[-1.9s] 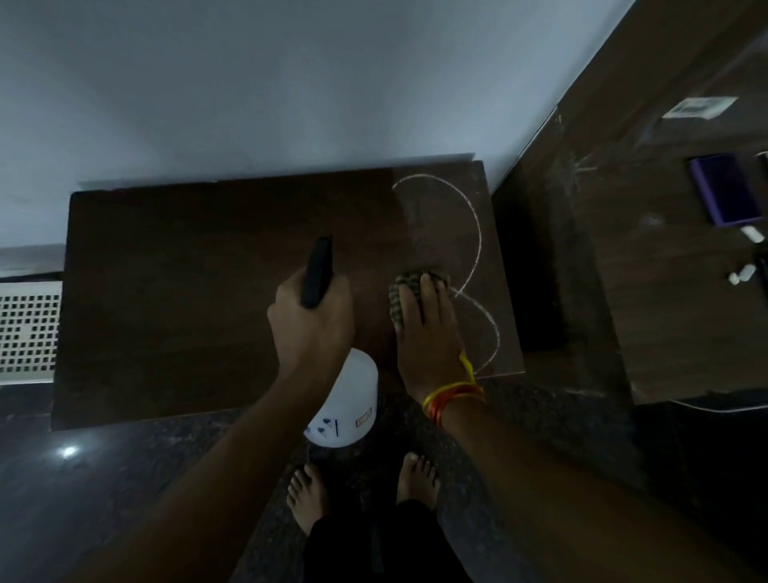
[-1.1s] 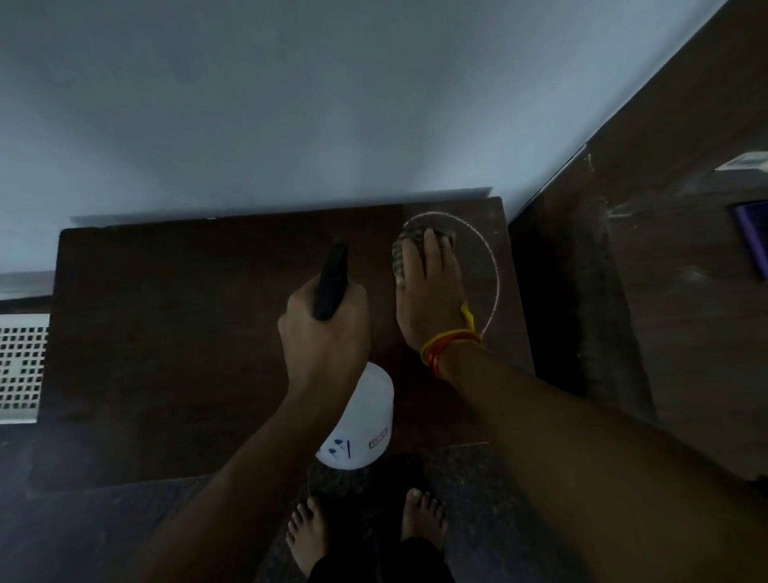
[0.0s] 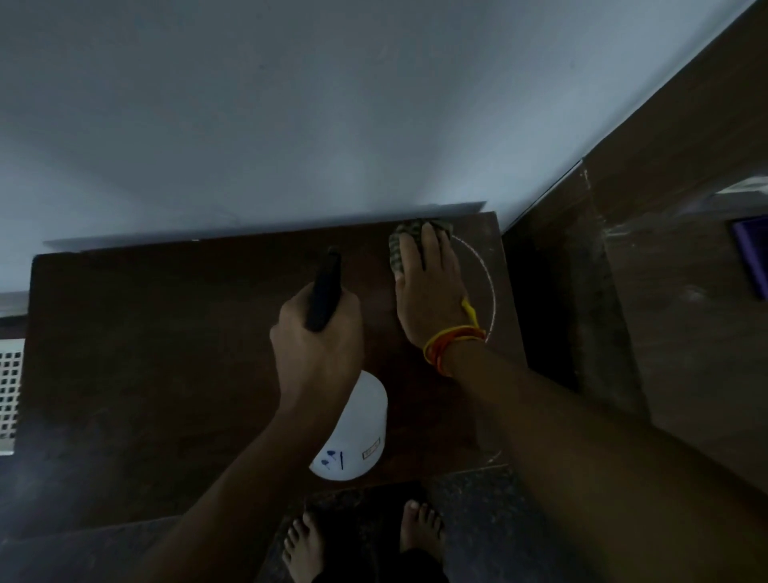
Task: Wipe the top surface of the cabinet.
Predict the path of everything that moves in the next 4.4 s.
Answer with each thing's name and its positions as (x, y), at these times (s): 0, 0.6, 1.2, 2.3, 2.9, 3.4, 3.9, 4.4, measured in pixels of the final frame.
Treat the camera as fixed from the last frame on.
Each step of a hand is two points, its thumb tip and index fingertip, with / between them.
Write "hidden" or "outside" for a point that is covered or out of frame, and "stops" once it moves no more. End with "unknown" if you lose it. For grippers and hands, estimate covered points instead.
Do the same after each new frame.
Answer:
white spray bottle with black nozzle: (356, 416) (374, 423) (402, 449) (411, 577) outside outside outside outside
checkered cloth: (416, 239) (438, 220) (470, 231) (492, 331) (494, 356) (482, 343) (412, 433) (492, 405)
left hand: (349, 294)/(354, 308) (365, 303)/(371, 315) (392, 327)/(395, 338) (404, 429)/(407, 443) (392, 503)/(397, 533) (384, 506)/(378, 546) (366, 515)/(364, 535) (391, 511)/(393, 553)
right hand: (400, 272)/(407, 235) (420, 255)/(428, 221) (450, 259)/(460, 230) (473, 364)/(481, 325) (476, 385)/(483, 347) (465, 372)/(472, 333) (390, 478)/(396, 436) (471, 436)/(477, 394)

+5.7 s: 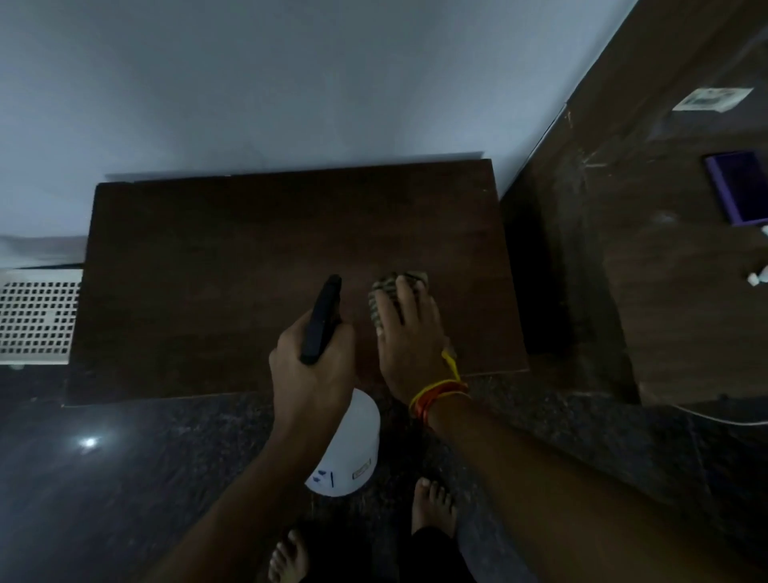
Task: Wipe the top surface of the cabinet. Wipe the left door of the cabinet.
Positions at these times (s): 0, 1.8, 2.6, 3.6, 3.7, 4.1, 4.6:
white spray bottle with black nozzle: (352, 433) (288, 499) (253, 532) (211, 535) (215, 533) (239, 536) (242, 544)
checkered cloth: (395, 291) (354, 295) (313, 356) (278, 434) (280, 433) (303, 439) (328, 434)
left hand: (342, 324)/(341, 343) (286, 419)/(289, 415) (233, 483)/(240, 483) (188, 485)/(193, 501) (192, 485)/(198, 495) (229, 483)/(229, 503) (242, 491)/(238, 510)
right hand: (383, 331)/(385, 295) (352, 309)/(357, 275) (314, 370)/(314, 341) (283, 444)/(277, 427) (285, 444)/(278, 426) (302, 446)/(309, 426) (327, 440)/(337, 422)

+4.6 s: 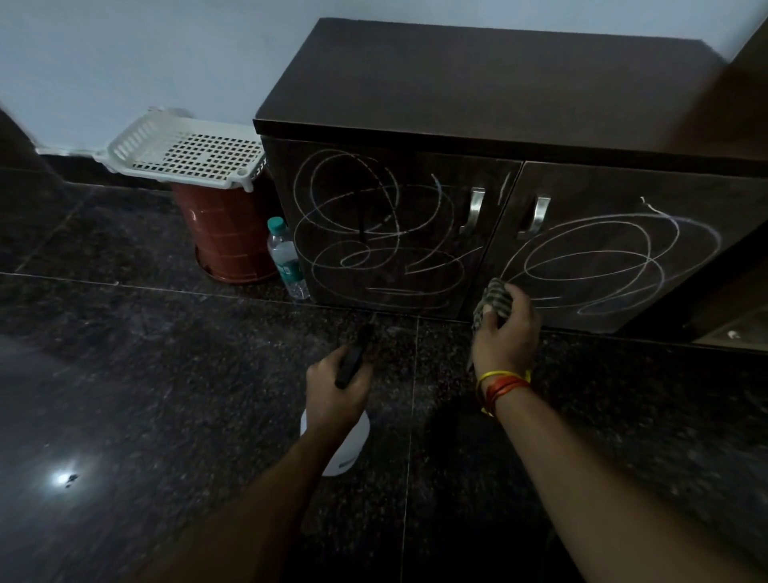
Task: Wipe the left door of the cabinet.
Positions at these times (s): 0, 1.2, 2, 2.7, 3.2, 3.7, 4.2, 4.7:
white spray bottle with black nozzle: (349, 438) (344, 340) (332, 332) (319, 332) (301, 339) (279, 338) (274, 333) (283, 329)
checkered cloth: (493, 302) (400, 209) (378, 218) (348, 190) (335, 211) (320, 222) (308, 240) (343, 173)
left hand: (363, 361)/(356, 381) (334, 277)/(335, 293) (318, 271)/(317, 289) (304, 269)/(308, 287) (286, 277)/(292, 288) (266, 278)/(270, 291) (258, 272)/(264, 290) (262, 265)/(270, 280)
right hand: (492, 307)/(509, 285) (404, 226)/(405, 192) (387, 239)/(366, 214) (359, 199)/(332, 187) (345, 219)/(321, 204) (330, 224)/(315, 216) (322, 251)/(303, 233) (361, 191)/(347, 159)

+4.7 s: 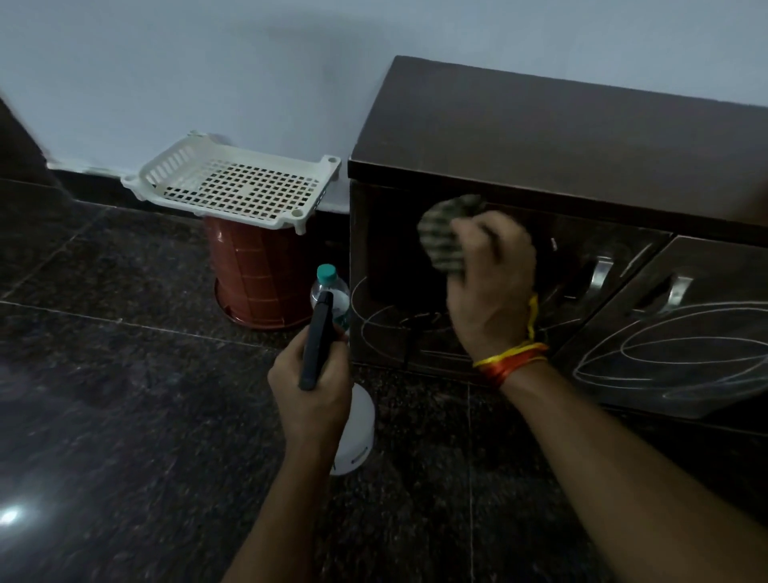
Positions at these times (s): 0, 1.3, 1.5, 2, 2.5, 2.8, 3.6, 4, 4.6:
white spray bottle with black nozzle: (355, 423) (447, 427) (474, 427) (475, 427) (473, 435) (468, 433) (487, 422) (489, 427) (489, 430)
checkered cloth: (448, 232) (586, 234) (643, 248) (591, 232) (526, 288) (548, 245) (630, 258) (624, 281) (602, 295)
left hand: (334, 337)/(337, 353) (433, 338)/(432, 370) (456, 336)/(469, 353) (468, 343)/(462, 357) (452, 352)/(471, 374) (451, 344)/(462, 370) (477, 339)/(478, 363) (471, 339)/(488, 360) (479, 350)/(480, 369)
right hand: (463, 253)/(461, 218) (595, 261)/(606, 217) (646, 280)/(667, 230) (599, 251)/(608, 213) (544, 306)/(532, 276) (553, 274)/(564, 237) (630, 274)/(666, 240) (629, 290)/(658, 272) (569, 300)/(629, 275)

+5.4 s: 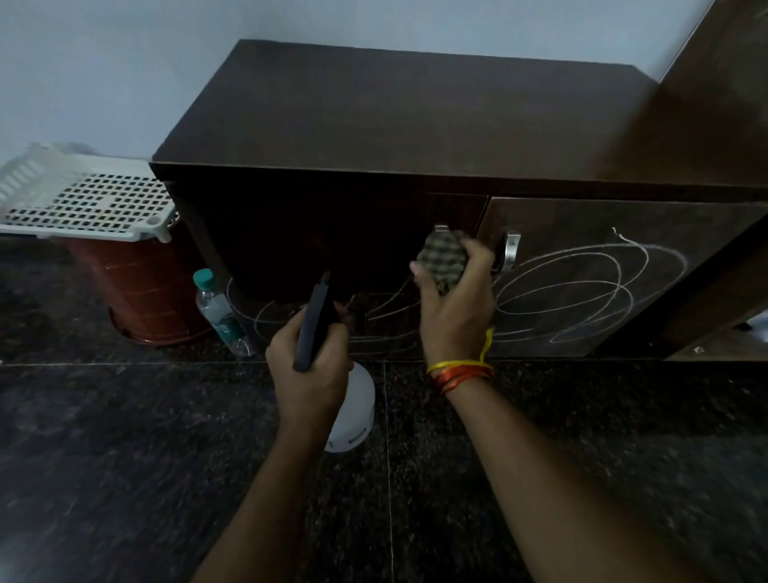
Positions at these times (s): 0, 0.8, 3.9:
white spray bottle with black nozzle: (353, 402) (337, 404) (291, 403)
checkered cloth: (442, 257) (403, 319) (359, 353)
left hand: (337, 321)/(346, 331) (318, 332)/(331, 342) (269, 337)/(281, 348)
right hand: (417, 261)/(456, 238) (393, 318)/(414, 310) (387, 350)/(390, 348)

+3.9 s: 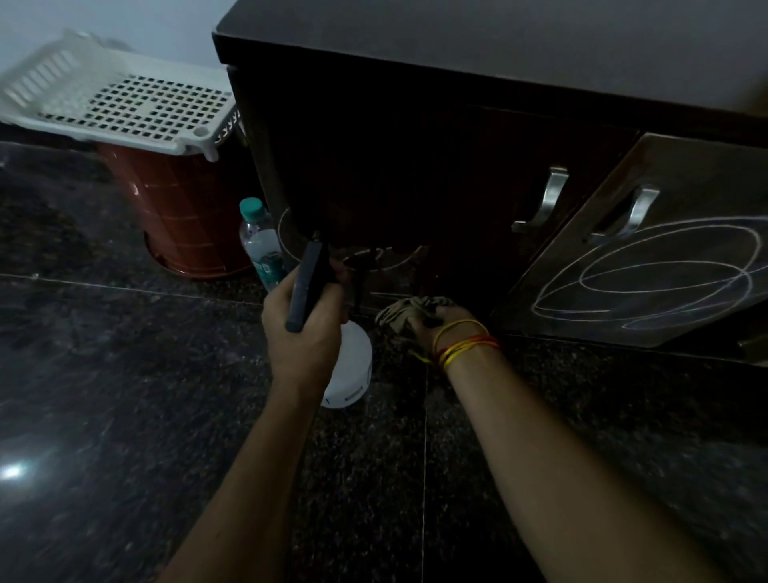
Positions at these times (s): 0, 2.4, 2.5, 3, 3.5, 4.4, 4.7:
white spray bottle with black nozzle: (348, 358) (270, 371) (271, 371) (259, 376) (239, 377) (243, 375) (243, 372)
checkered cloth: (409, 313) (347, 255) (348, 277) (332, 312) (308, 234) (339, 271) (321, 208)
left hand: (329, 281)/(341, 296) (249, 284)/(262, 290) (250, 287)/(263, 301) (243, 301)/(255, 310) (211, 291)/(223, 300) (220, 300)/(230, 314) (216, 283)/(229, 306)
right hand: (443, 313)/(442, 311) (378, 248)/(386, 243) (369, 272)/(372, 272) (348, 309)/(354, 315) (334, 223)/(340, 235) (335, 305)/(320, 285) (324, 241)/(294, 220)

